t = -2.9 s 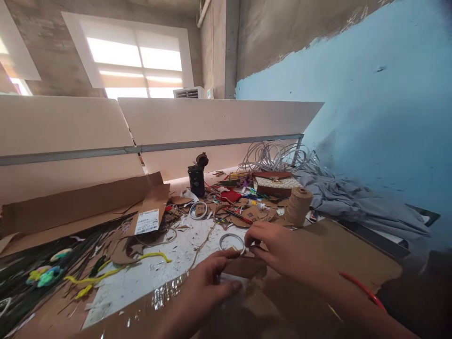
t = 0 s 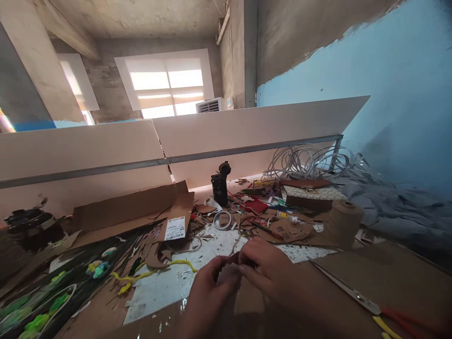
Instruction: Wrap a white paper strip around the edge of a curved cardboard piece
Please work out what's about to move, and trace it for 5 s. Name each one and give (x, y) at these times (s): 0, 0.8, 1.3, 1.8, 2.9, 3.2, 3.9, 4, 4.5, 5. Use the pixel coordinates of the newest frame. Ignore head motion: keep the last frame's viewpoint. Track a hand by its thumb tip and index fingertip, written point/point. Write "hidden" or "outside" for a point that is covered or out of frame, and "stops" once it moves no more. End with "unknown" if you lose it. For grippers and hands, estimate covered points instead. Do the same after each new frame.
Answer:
curved cardboard piece with white paper: (229, 282) (232, 285) (235, 286) (236, 286) (223, 290) (224, 291) (224, 291) (224, 291) (229, 293) (228, 301)
left hand: (241, 272)/(240, 266) (241, 268)/(244, 273) (239, 266)/(245, 273) (238, 264)/(246, 269) (221, 259)/(226, 270) (222, 259)/(225, 268) (220, 258)/(222, 269) (221, 259)/(223, 271) (226, 261)/(228, 273) (235, 271)/(228, 275)
right hand: (238, 266)/(246, 273) (241, 265)/(248, 273) (242, 265)/(251, 274) (244, 269)/(250, 275) (238, 266)/(242, 269) (238, 264)/(243, 269) (238, 263)/(240, 267) (238, 264)/(238, 267) (239, 273)/(235, 264) (239, 276)/(233, 273)

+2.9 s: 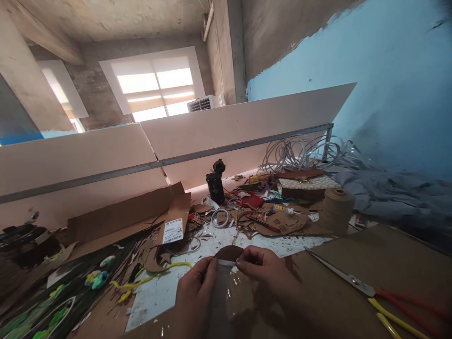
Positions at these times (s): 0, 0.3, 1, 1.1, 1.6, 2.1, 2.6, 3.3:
curved cardboard piece with white paper: (221, 290) (222, 290) (222, 290) (222, 291) (227, 292) (227, 300) (218, 320) (213, 327)
left hand: (217, 259)/(223, 269) (218, 259)/(223, 267) (217, 258)/(221, 268) (218, 258)/(221, 270) (223, 261)/(226, 272) (232, 269)/(226, 274) (220, 269)/(212, 270) (219, 280)/(217, 276)
right hand: (236, 264)/(240, 266) (235, 262)/(241, 266) (235, 261)/(237, 265) (235, 262)/(236, 265) (236, 271)/(233, 263) (236, 275)/(231, 271) (280, 255)/(272, 252) (280, 250)/(279, 252)

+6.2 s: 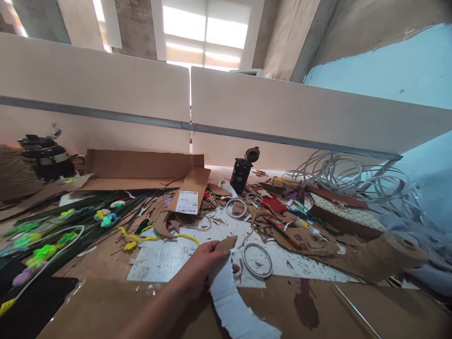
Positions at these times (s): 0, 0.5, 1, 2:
curved cardboard piece with white paper: (230, 303) (226, 300) (231, 300) (237, 295)
left hand: (233, 252)/(230, 250) (232, 251)/(231, 249) (236, 254)/(231, 250) (245, 262)/(243, 253)

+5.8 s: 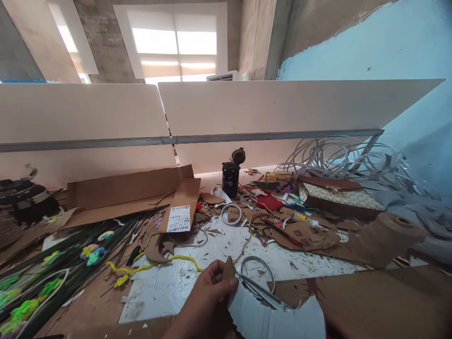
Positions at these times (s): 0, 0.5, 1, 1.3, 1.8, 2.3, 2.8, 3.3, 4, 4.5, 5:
curved cardboard piece with white paper: (258, 315) (217, 328) (227, 329) (235, 328) (230, 328) (226, 328) (223, 323) (215, 316) stops
thin roll of white tape: (256, 275) (256, 275) (256, 275) (256, 275) (256, 275) (260, 278) (263, 284) (265, 298) (262, 301) (265, 295) (267, 309)
left hand: (239, 280)/(231, 273) (221, 267)/(219, 258) (235, 281)/(230, 262) (247, 299)/(240, 270) (238, 276)/(231, 255) (233, 289)/(234, 257) (233, 281)/(224, 259) (227, 267)/(217, 247) (226, 267)/(216, 245) (226, 264)/(217, 244) (225, 264)/(216, 252)

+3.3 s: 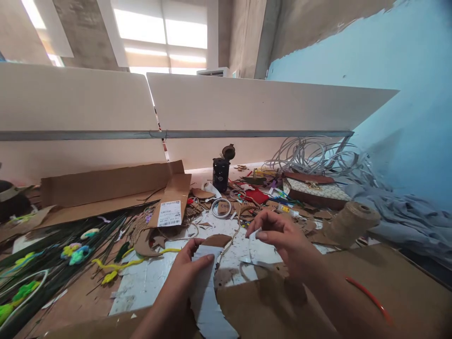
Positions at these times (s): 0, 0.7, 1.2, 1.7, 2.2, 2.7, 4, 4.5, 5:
curved cardboard piece with white paper: (206, 301) (206, 300) (206, 298) (206, 299) (205, 291) (206, 289) (204, 297) (202, 303) (208, 298)
thin roll of white tape: (253, 270) (250, 271) (253, 265) (255, 275) (254, 281) (246, 281) hidden (241, 286) (241, 280)
left hand: (217, 256)/(207, 238) (217, 256)/(207, 237) (217, 253)/(208, 236) (215, 253)/(206, 243) (215, 253)/(207, 243) (215, 254)/(208, 242) (221, 258)/(213, 262) (221, 268)/(214, 269) (218, 272)/(212, 231)
right hand: (256, 235)/(258, 230) (271, 218)/(274, 214) (269, 215)/(274, 213) (269, 219)/(274, 216) (263, 220)/(269, 218) (250, 232)/(258, 223) (226, 250)/(214, 249) (225, 254)/(224, 265) (230, 248)/(232, 255)

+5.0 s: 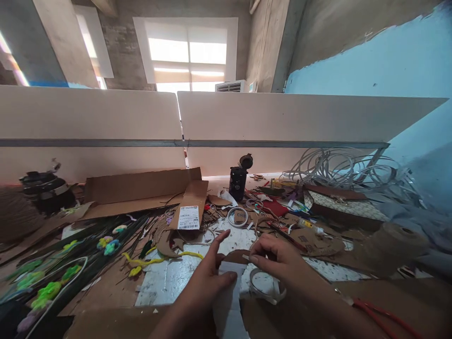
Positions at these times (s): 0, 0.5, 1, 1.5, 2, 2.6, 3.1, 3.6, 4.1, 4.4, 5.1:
curved cardboard piece with white paper: (228, 303) (236, 306) (239, 308) (241, 304) (241, 304) (242, 306) (243, 304) (244, 301) (245, 301) (245, 300) (241, 303)
left hand: (238, 278)/(231, 237) (246, 280)/(239, 265) (247, 281)/(241, 266) (244, 267)/(241, 265) (240, 266)/(241, 266) (237, 263)/(239, 263) (238, 262)/(237, 263) (239, 263)/(239, 263) (239, 263)/(239, 263) (241, 261)/(240, 262) (245, 260)/(239, 264)
right hand: (250, 256)/(252, 263) (240, 259)/(243, 269) (242, 259)/(244, 270) (242, 258)/(245, 268) (243, 259)/(245, 268) (241, 261)/(239, 264) (252, 257)/(246, 254) (257, 255)/(252, 253) (256, 255)/(255, 254) (255, 254)/(256, 250) (249, 258)/(249, 260)

